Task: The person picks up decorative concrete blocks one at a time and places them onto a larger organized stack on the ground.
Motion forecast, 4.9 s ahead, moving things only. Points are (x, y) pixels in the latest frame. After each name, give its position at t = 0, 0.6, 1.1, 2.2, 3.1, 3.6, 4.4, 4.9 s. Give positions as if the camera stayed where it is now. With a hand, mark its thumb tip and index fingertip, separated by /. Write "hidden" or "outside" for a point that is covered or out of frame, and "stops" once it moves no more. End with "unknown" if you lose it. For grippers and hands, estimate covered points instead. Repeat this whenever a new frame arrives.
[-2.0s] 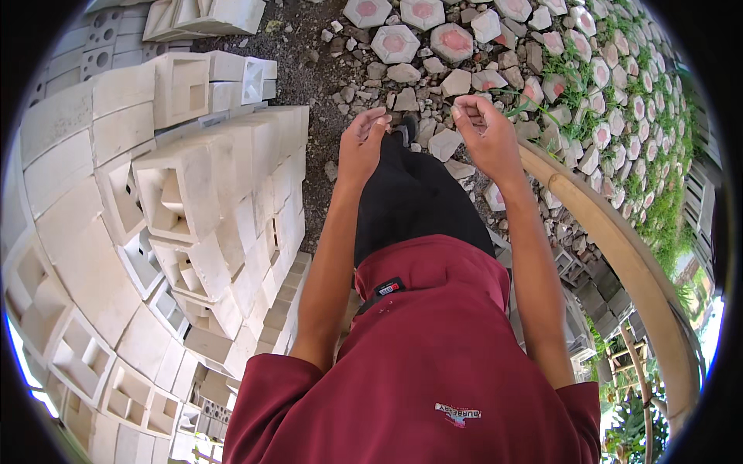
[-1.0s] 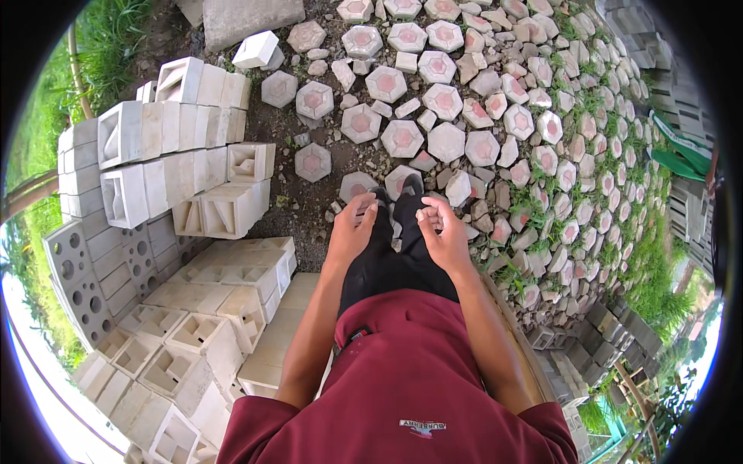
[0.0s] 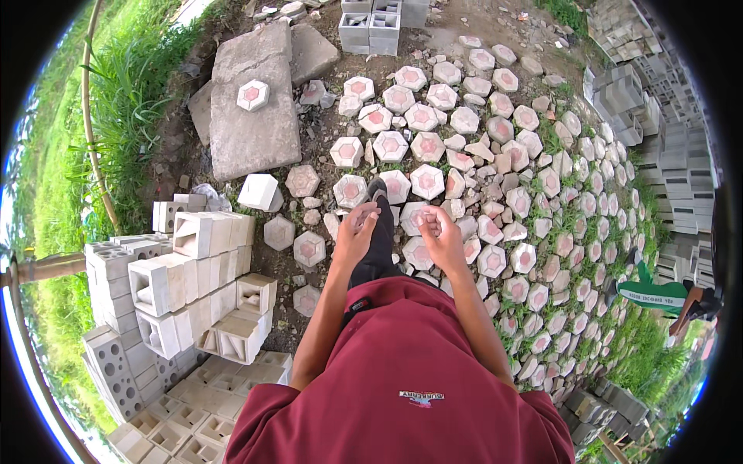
dark gray concrete block with rectangular recesses: (356, 5) (356, 5) (356, 5) (356, 5) (361, 9) (359, 4) outside outside
left hand: (375, 215)/(375, 206) (368, 36)/(368, 36) (353, 1)/(353, 3) outside (349, 17)/(344, 18) (344, 9)/(343, 9) outside outside
right hand: (421, 219)/(424, 208) (411, 36)/(413, 34) outside outside (368, 8)/(382, 10) (368, 7)/(377, 5) outside outside

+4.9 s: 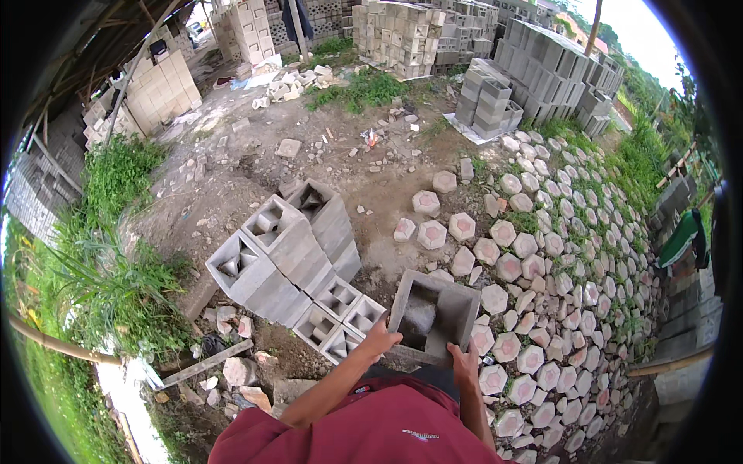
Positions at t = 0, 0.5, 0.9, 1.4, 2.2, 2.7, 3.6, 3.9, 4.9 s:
dark gray concrete block with rectangular recesses: (433, 318) (558, 344) (590, 372) (629, 366) (656, 383) (667, 390) (671, 398) (659, 409) hidden
left hand: (400, 336)/(395, 312) (516, 342)/(525, 326) (562, 358)/(570, 350) (611, 349)/(617, 347) (646, 366)/(648, 364) (658, 378)/(659, 377) (668, 387)/(666, 385) (657, 399)/(655, 396) unknown
right hand: (451, 344)/(456, 331) (548, 377)/(562, 366) (568, 401)/(575, 403) (614, 388)/(605, 403) (640, 402)/(635, 412) (653, 407)/(648, 416) (663, 413)/(659, 419) (655, 423)/(653, 427) unknown

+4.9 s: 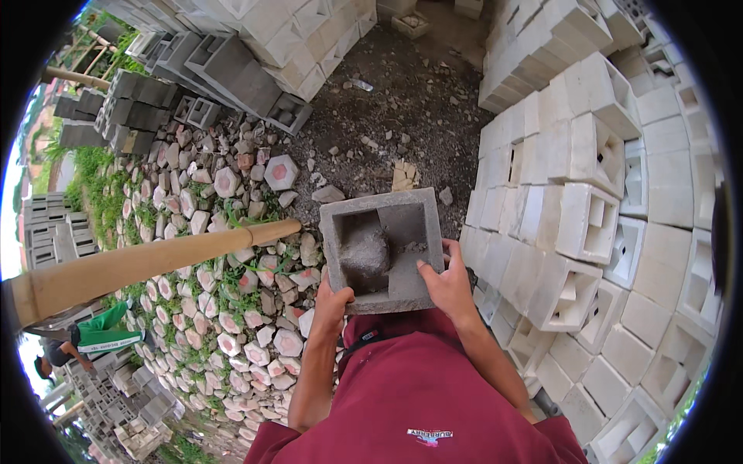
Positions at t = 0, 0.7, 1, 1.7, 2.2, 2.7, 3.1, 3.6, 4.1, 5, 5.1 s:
dark gray concrete block with rectangular recesses: (383, 251) (315, 93) (284, 67) (283, 103) (296, 119) (291, 112) (292, 113) (294, 111) (275, 103) stops
left hand: (351, 297)/(347, 268) (310, 142)/(300, 133) (284, 104)/(272, 101) (286, 127)/(280, 129) (297, 136)/(286, 139) (295, 128)/(284, 132) (297, 130)/(284, 134) (296, 129)/(287, 134) (285, 119)/(279, 124) (283, 135)/(278, 152) (298, 144)/(294, 163)
right hand: (423, 264)/(438, 243) (353, 79)/(357, 68) (316, 48)/(318, 42) (308, 91)/(315, 86) (311, 110)/(314, 105) (303, 103)/(306, 95) (308, 106)/(315, 99) (308, 104)/(316, 107) (293, 101)/(297, 102) (242, 107)/(243, 110) (243, 118)/(244, 122)

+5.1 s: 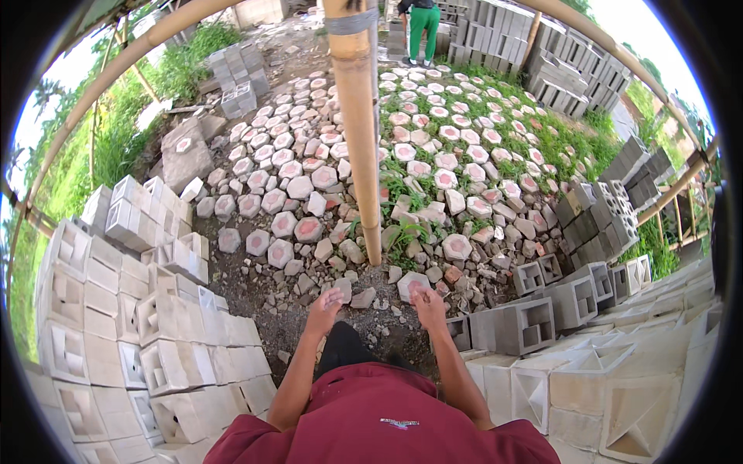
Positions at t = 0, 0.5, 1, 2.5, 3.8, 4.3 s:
left hand: (341, 302)/(339, 290) (248, 305)/(245, 296) (194, 295)/(195, 289) (198, 171)/(200, 171) (197, 105)/(198, 105) (202, 85)/(203, 85)
right hand: (415, 294)/(414, 292) (292, 278)/(295, 277) (233, 258)/(236, 258) (220, 157)/(225, 159) (218, 90)/(221, 91) (215, 76)/(218, 77)

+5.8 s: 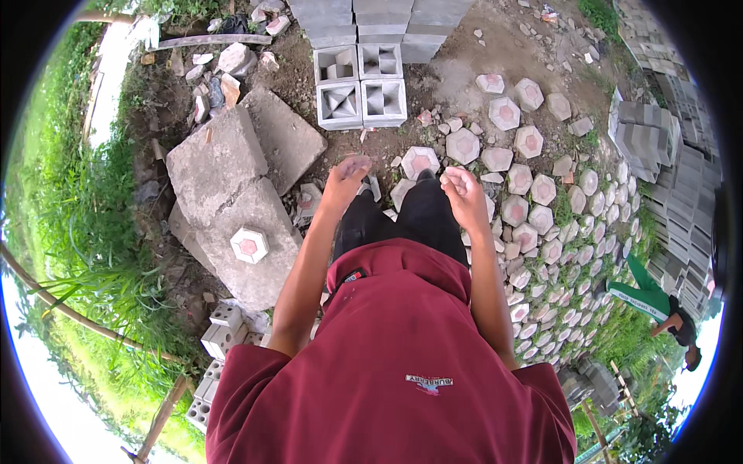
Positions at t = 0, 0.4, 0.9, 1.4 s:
left hand: (367, 168)/(368, 159) (373, 137)/(369, 137) (380, 115)/(380, 125) (381, 119)/(378, 121)
right hand: (444, 179)/(447, 171) (429, 141)/(433, 128) (397, 97)/(417, 92) (401, 106)/(405, 105)

